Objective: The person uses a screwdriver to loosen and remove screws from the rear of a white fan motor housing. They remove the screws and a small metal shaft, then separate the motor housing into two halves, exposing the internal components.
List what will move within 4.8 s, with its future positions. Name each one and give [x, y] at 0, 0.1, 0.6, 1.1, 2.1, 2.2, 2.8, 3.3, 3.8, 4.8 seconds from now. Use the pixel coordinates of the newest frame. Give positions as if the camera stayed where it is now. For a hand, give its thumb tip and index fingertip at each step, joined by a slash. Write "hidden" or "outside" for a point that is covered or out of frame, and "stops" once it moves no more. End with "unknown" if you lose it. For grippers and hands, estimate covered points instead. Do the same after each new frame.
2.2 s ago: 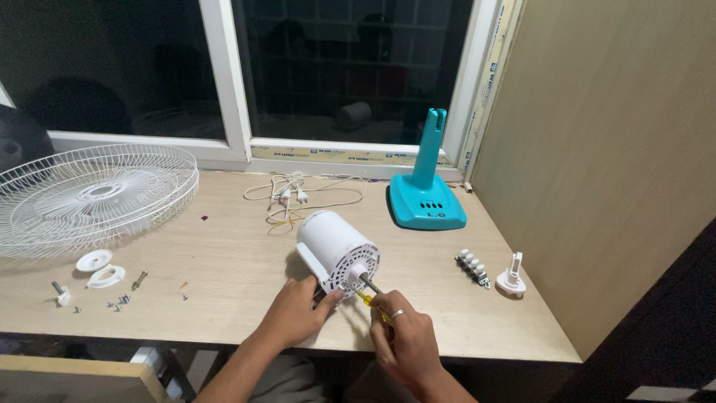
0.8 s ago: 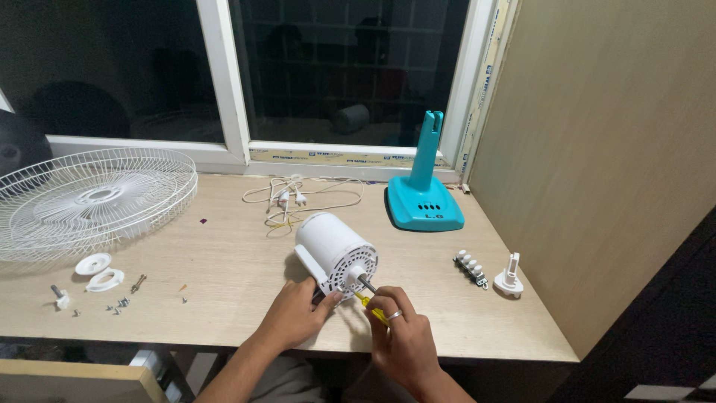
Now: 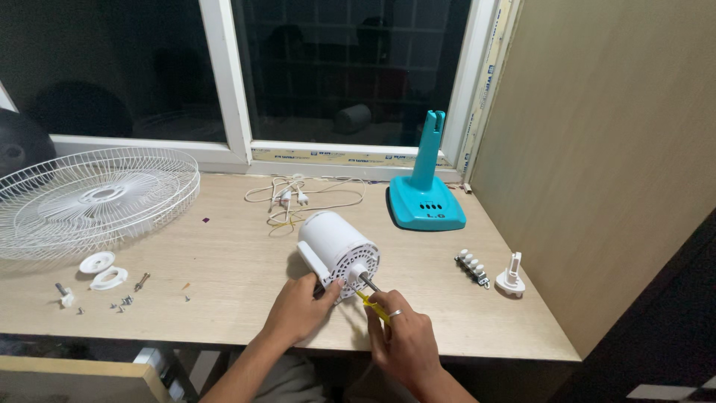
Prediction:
left hand: [342, 281]/[331, 292] [342, 281]/[331, 291] [340, 283]/[325, 292] [336, 284]/[324, 292] [341, 278]/[326, 288] [339, 281]/[326, 290] [337, 285]/[327, 296] [337, 285]/[326, 291] [336, 289]/[321, 273] [339, 290]/[344, 270]

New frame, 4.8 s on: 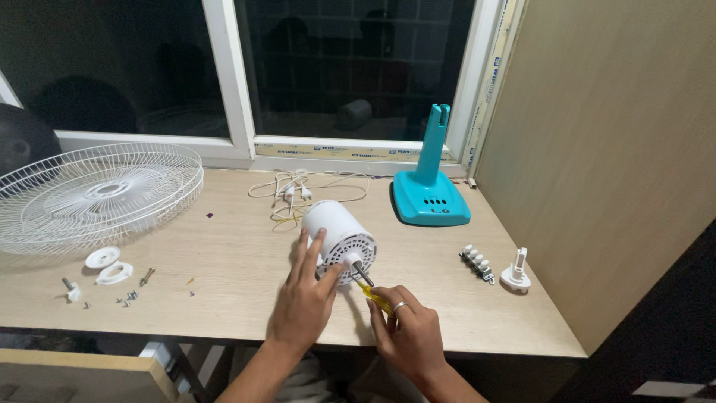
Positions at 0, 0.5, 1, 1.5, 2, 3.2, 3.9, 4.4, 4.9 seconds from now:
left hand: [341, 284]/[346, 264] [340, 280]/[343, 263] [329, 278]/[316, 265] [336, 282]/[326, 275] [337, 284]/[332, 283] [338, 282]/[335, 276] stops
right hand: [370, 306]/[372, 291] [368, 308]/[371, 301] [376, 297]/[379, 281] [376, 295]/[382, 280] [377, 293]/[382, 281] [385, 297]/[385, 279] [385, 301]/[380, 275] [390, 294]/[390, 270] [382, 298]/[382, 279]

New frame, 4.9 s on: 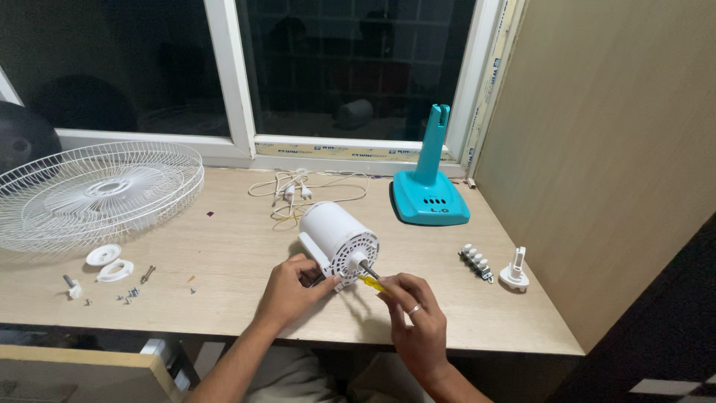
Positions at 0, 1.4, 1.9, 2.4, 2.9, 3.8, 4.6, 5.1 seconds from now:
yellow-handled screwdriver: [373, 283] [368, 284] [371, 283] [369, 284] [365, 283] [358, 285] stops
left hand: [337, 281]/[332, 275] [337, 282]/[331, 278] [337, 280]/[331, 274] [338, 277]/[326, 269] [349, 285]/[345, 265] [334, 276]/[332, 258] [333, 279]/[339, 260] [338, 279]/[336, 263]
right hand: [382, 298]/[381, 279] [380, 298]/[377, 278] [383, 298]/[382, 272] [380, 299]/[377, 276] [376, 302]/[373, 282] [370, 309]/[365, 285] [370, 307]/[362, 290] [371, 308]/[369, 283]

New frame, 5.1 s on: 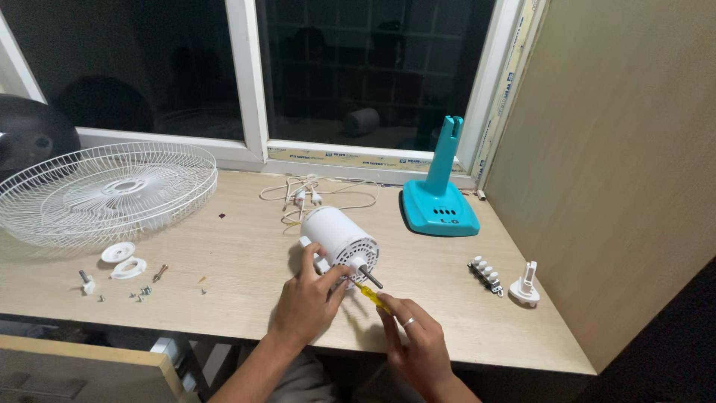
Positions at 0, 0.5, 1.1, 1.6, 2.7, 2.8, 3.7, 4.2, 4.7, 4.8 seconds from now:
white fan motor housing: [340, 243] [341, 243] [344, 244] [356, 251] stops
yellow-handled screwdriver: [369, 293] [370, 288] [375, 293] [409, 278] [411, 271] [411, 271] [411, 272] [411, 273] [414, 266] [408, 272]
right hand: [380, 316]/[379, 290] [384, 310]/[380, 293] [391, 310]/[390, 295] [420, 284]/[418, 281] [427, 275]/[423, 273] [427, 275]/[422, 272] [426, 274]/[422, 274] [426, 274]/[421, 275] [420, 280]/[419, 279] [414, 283]/[417, 283]

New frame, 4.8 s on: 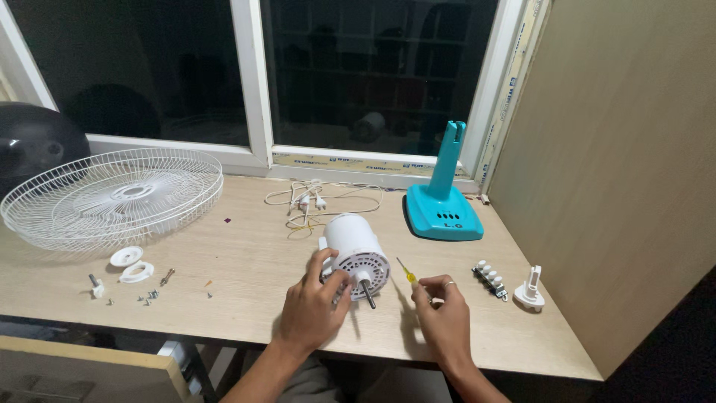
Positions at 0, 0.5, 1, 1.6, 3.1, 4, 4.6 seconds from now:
yellow-handled screwdriver: [411, 276] [435, 284] stops
right hand: [417, 287]/[420, 287] [429, 297]/[435, 291] [380, 318]/[385, 305] [378, 320]/[377, 308] stops

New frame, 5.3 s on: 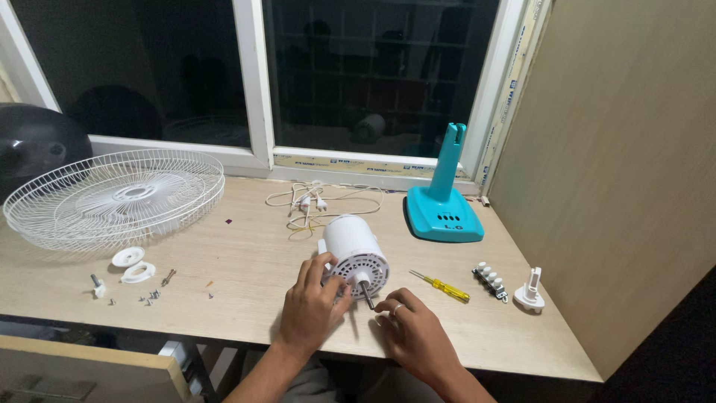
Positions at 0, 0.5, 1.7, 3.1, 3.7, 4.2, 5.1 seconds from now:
right hand: [378, 324]/[375, 311] [379, 323]/[377, 314] [378, 323]/[377, 312] [357, 298]/[356, 285] [361, 294]/[354, 286] [356, 300]/[353, 281] [357, 297]/[359, 283]

